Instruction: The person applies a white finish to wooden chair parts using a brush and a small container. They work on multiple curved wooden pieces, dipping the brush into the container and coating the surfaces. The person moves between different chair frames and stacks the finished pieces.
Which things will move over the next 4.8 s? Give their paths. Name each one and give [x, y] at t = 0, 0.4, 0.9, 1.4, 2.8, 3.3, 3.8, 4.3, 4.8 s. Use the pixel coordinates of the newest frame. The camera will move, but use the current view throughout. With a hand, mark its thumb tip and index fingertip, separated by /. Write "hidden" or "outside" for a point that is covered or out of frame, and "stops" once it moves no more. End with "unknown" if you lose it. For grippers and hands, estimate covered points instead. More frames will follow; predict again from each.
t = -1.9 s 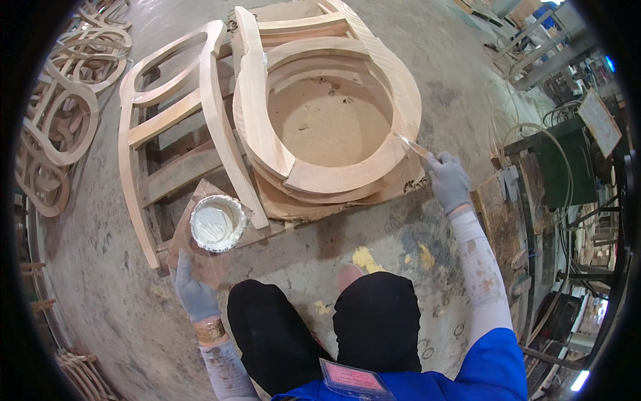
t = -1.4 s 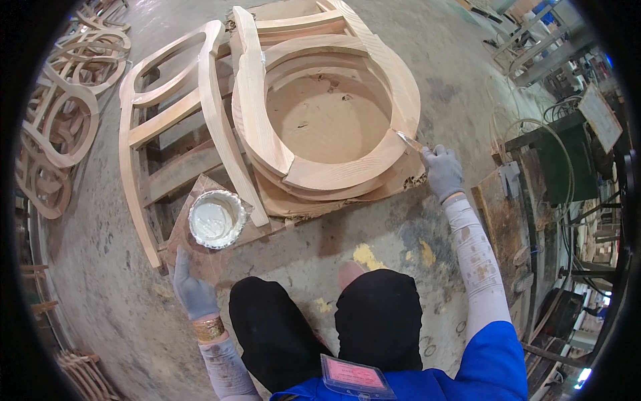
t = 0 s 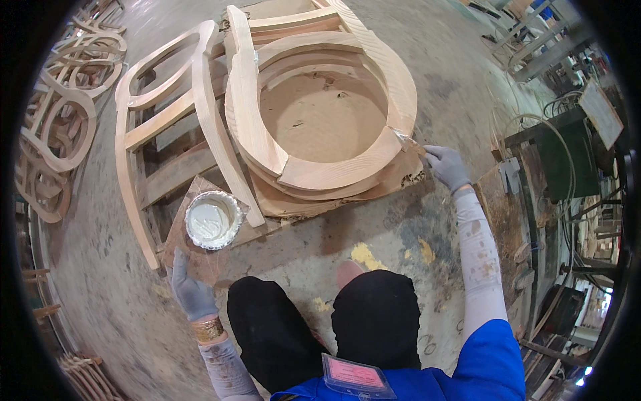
wooden board with cup of white paste: [207, 227] [204, 230] [210, 207] [142, 180] hidden hidden hidden hidden [159, 164]
narrow putty knife with wooden handle: [413, 144] [438, 163] [274, 224] [165, 197] [44, 190] hidden [27, 212] [92, 227] [189, 181]
left hand: [184, 256]/[179, 240] [182, 256]/[181, 244] [174, 236]/[174, 222] [101, 227]/[100, 200] unknown
right hand: [428, 154]/[426, 148] [450, 179]/[448, 170] [347, 236]/[315, 213] [256, 247]/[214, 204] [158, 215]/[58, 154] [120, 209]/[38, 149] [130, 275]/[35, 208] [155, 271]/[115, 210] [253, 211]/[212, 177]

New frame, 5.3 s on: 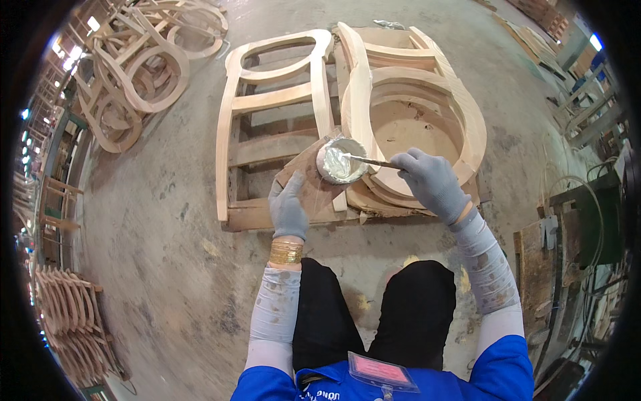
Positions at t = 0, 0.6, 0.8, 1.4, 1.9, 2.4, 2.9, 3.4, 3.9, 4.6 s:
wooden board with cup of white paste: [329, 168] [343, 186] [342, 187] [332, 191] [308, 204] [294, 211] [293, 211] [292, 212] [290, 214] [302, 204]
narrow putty knife with wooden handle: [375, 162] [396, 172] [391, 170] [384, 167] [376, 171] [375, 172] [377, 169] [377, 171] [403, 163] [401, 159]
left hand: [297, 174]/[297, 166] [322, 188]/[323, 184] [321, 188]/[323, 184] [313, 192]/[314, 188] [291, 207]/[293, 204] [276, 217]/[278, 212] unknown
right hand: [403, 174]/[391, 159] [416, 174]/[408, 172] [410, 170]/[403, 171] [398, 169]/[400, 168] [388, 172]/[392, 169] [384, 172]/[388, 170] [385, 168]/[390, 165] [387, 164]/[391, 164] [423, 161]/[414, 159] [412, 156]/[408, 154]

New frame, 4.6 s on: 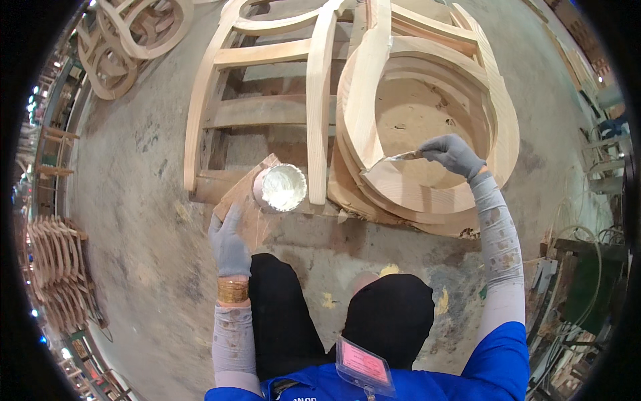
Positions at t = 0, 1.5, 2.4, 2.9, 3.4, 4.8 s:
wooden board with cup of white paste: [267, 194] [276, 188] [373, 185] outside hidden outside
narrow putty knife with wooden handle: [406, 156] [385, 162] outside outside hidden outside
left hand: [233, 207]/[233, 196] [239, 202]/[241, 191] [324, 166]/[359, 167] outside unknown
right hand: [421, 157]/[416, 152] [402, 157]/[397, 155] [489, 258]/[483, 249] outside outside outside

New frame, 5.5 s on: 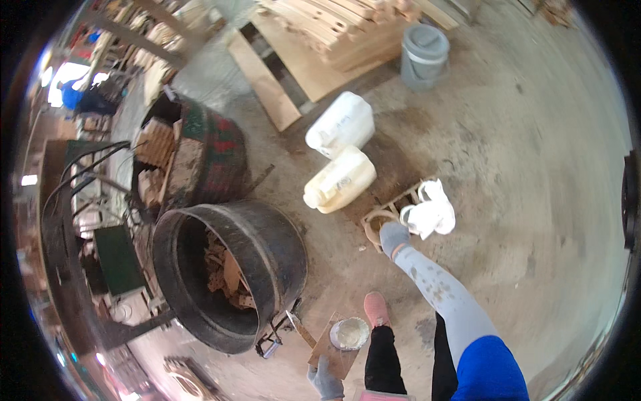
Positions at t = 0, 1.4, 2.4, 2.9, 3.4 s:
wooden board with cup of white paste: [345, 338] [387, 323] [392, 284] [408, 245] [408, 241]
narrow putty knife with wooden handle: [301, 330] [329, 331] [353, 300] [368, 246] [367, 241]
flat orange-brown stick: hidden [462, 250] [459, 222] [442, 228] [444, 220]
left hand: [327, 358]/[324, 350] [373, 357]/[369, 347] [390, 315]/[387, 305] [395, 266]/[389, 258] [393, 263]/[389, 256]
right hand: [386, 234]/[387, 233] [475, 256]/[476, 260] [470, 235]/[467, 233] [453, 235]/[453, 235] [462, 240]/[457, 226]

